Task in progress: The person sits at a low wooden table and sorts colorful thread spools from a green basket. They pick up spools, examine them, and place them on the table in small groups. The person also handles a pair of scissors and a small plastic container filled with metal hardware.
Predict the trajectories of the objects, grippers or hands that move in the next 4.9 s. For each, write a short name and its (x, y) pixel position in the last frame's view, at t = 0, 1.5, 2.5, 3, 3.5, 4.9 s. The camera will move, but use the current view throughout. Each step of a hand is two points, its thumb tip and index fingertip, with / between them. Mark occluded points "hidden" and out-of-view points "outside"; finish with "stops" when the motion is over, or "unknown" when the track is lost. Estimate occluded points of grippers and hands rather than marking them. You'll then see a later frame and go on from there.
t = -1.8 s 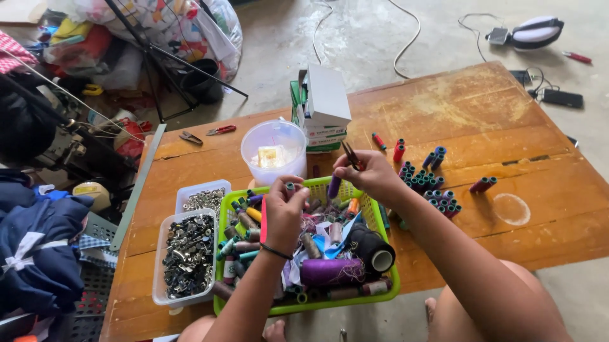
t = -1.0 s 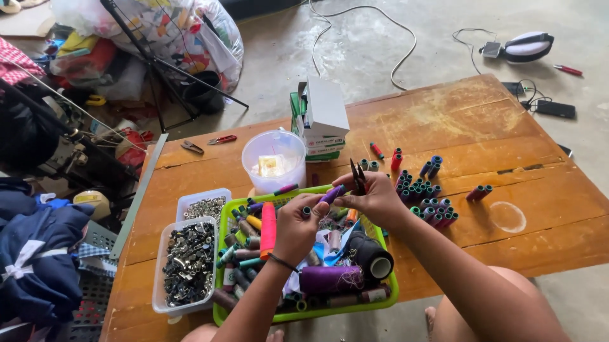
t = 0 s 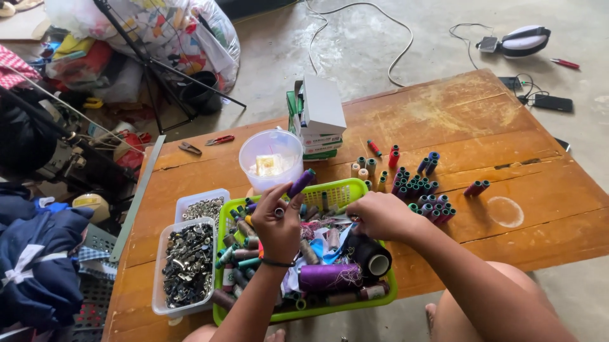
red-handled thread snips: (344, 210) (411, 158) (410, 161) (409, 161) (418, 142) (376, 178)
small purple thread spool: (301, 183) hidden hidden hidden (409, 151) (319, 183)
small pink-lilac thread spool: (279, 213) (318, 221) (318, 222) (317, 221) (312, 217) (287, 207)
left hand: (301, 193)/(292, 182) (334, 211)/(334, 201) (333, 211)/(333, 201) (332, 210)/(332, 201) (327, 204)/(328, 195) (313, 190)/(310, 181)
right hand: (357, 231)/(346, 218) (417, 168)/(418, 167) (416, 169)/(415, 172) (415, 168)/(415, 172) (419, 152)/(424, 150) (358, 186)/(357, 167)

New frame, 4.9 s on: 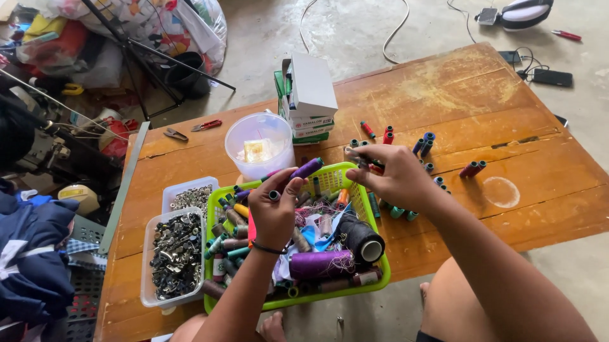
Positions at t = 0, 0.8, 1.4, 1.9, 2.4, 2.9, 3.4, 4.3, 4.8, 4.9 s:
red-handled thread snips: (366, 162) (333, 220) (361, 173) (352, 188) (354, 187) (353, 188) (366, 180) (410, 143) (416, 140) (415, 140)
small purple thread spool: (306, 169) (296, 164) (317, 175) (323, 187) (325, 188) (327, 187) (340, 182) hidden hidden hidden
small pink-lilac thread spool: (274, 196) (266, 196) (281, 197) (291, 201) (293, 201) (292, 202) (301, 198) (377, 185) (378, 176) (376, 176)
left hand: (300, 177)/(298, 168) (291, 175)/(285, 167) (314, 182)/(309, 172) (324, 191)/(322, 179) (328, 191)/(324, 181) (326, 188)/(324, 186) (331, 181)/(329, 193) (390, 189)/(389, 183) (389, 184)/(387, 174) (387, 184)/(385, 175)
right hand: (347, 171)/(347, 151) (340, 220)/(330, 216) (337, 184)/(334, 154) (332, 190)/(325, 178) (332, 191)/(326, 177) (334, 193)/(328, 176) (350, 183)/(348, 169) (412, 153)/(411, 144) (420, 149)/(419, 142) (420, 147)/(418, 142)

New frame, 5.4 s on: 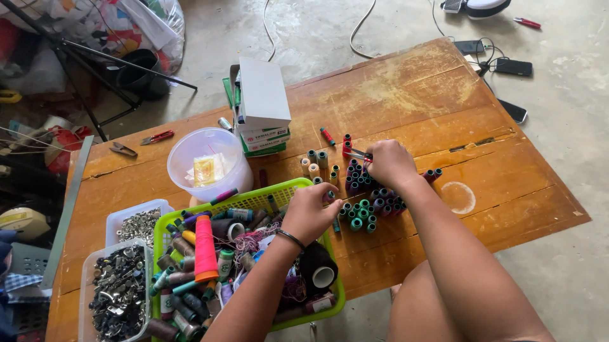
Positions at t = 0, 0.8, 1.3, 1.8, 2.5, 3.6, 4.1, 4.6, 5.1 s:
red-handled thread snips: (360, 155) (360, 153) (352, 169) (357, 175) (408, 172) (407, 180) (407, 165) (281, 220) (279, 223)
left hand: (341, 202)/(338, 192) (342, 204)/(339, 193) (323, 205)/(320, 163) (339, 206)/(320, 156) (335, 208)/(334, 187) (354, 225)/(355, 203) (321, 216)/(324, 195) (267, 229)/(271, 211) (249, 228)/(237, 185)
right hand: (369, 161)/(365, 161) (367, 160)/(364, 161) (336, 176)/(334, 168) (342, 187)/(342, 175) (414, 190)/(413, 184) (401, 201)/(406, 197) (411, 177)/(415, 177) (301, 218)/(294, 214) (286, 230)/(283, 229)

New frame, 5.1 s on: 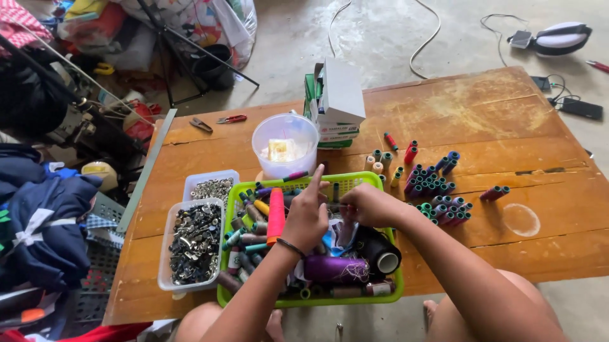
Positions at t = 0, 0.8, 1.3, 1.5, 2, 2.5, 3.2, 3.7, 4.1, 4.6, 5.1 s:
red-handled thread snips: (344, 208) (341, 194) (360, 176) (362, 167) (327, 195) (325, 195) (334, 191) (335, 200) (334, 200) (335, 195) (346, 182)
tangle of pink and purple thread: hidden (322, 198) (343, 192) (326, 189) (332, 223) (320, 217) (329, 221) stops
left hand: (321, 206)/(320, 164) (322, 173)/(327, 172) (347, 206)/(348, 211) (330, 186)/(332, 197) (322, 231)/(329, 227) (320, 210)/(323, 208) (318, 222)/(318, 225) (320, 221)/(317, 223) (319, 220)/(317, 224) (320, 221)/(318, 226) (327, 204)/(326, 202)
right hand: (350, 216)/(348, 215) (322, 219)/(321, 200) (341, 195)/(341, 183) (351, 187)/(346, 172) (333, 202)/(331, 196) (334, 211)/(323, 199) (337, 214)/(338, 208) (335, 214)/(339, 207) (331, 208)/(336, 210) (327, 207)/(329, 205) (338, 205)/(339, 196)

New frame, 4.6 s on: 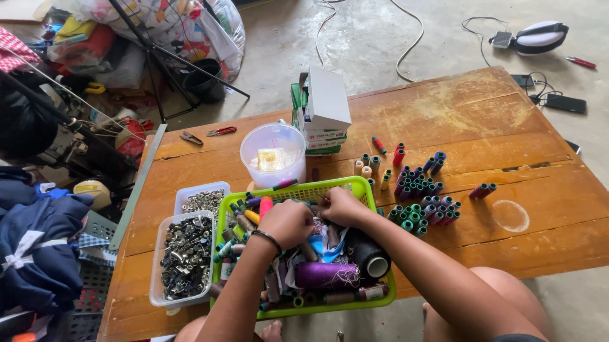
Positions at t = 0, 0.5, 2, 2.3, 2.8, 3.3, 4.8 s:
red-handled thread snips: (325, 200) (335, 187) (374, 160) (377, 159) (374, 166) (378, 164) (366, 172)
thick gray-brown thread spool: hidden (330, 195) (355, 167) (361, 167) (358, 174) (361, 171) (350, 176)
slim gray-brown thread spool: (322, 212) (324, 206) (336, 173) (340, 174) (340, 182) (343, 178) (331, 184)
left hand: (310, 227)/(308, 232) (316, 210)/(316, 207) (334, 188)/(338, 190) (333, 193)/(320, 164) (308, 179)/(313, 182) (334, 189)/(319, 165) (322, 189)/(318, 169)
right hand: (318, 213)/(320, 210) (328, 210)/(329, 201) (345, 177)/(347, 162) (355, 179)/(354, 162) (353, 186)/(350, 170) (356, 183)/(354, 166) (343, 188)/(340, 168)

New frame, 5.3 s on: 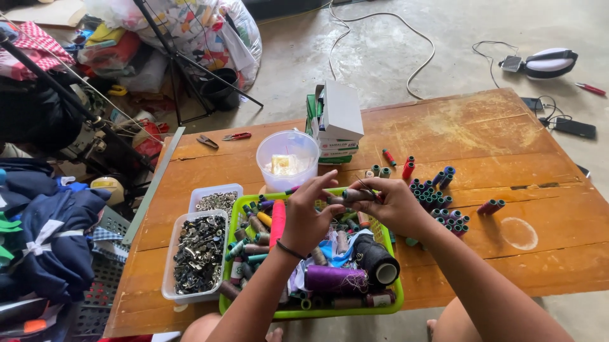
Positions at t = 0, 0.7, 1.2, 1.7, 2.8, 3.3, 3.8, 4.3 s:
red-handled thread snips: (372, 192) (377, 187) (367, 198) (353, 208) (367, 194) (375, 195) (381, 181) (390, 179)
thick gray-brown thread spool: (357, 196) (337, 185) (339, 187) (340, 185) (345, 195) (348, 193) (355, 190) (359, 189)
slim gray-brown thread spool: (339, 200) (346, 194) (347, 195) (348, 194) (321, 201) hidden hidden hidden
left hand: (344, 205)/(337, 171) (339, 196)/(334, 174) (340, 197)/(337, 177) (340, 197)/(336, 176) (344, 206)/(334, 177) (347, 203)/(343, 188) (350, 199)/(344, 181) (359, 202)/(349, 176)
right hand: (351, 205)/(347, 187) (376, 195)/(374, 187) (360, 202)/(356, 200) (348, 217)/(346, 212) (352, 200)/(345, 183) (356, 198)/(353, 178) (362, 197)/(359, 178) (369, 196)/(368, 176)

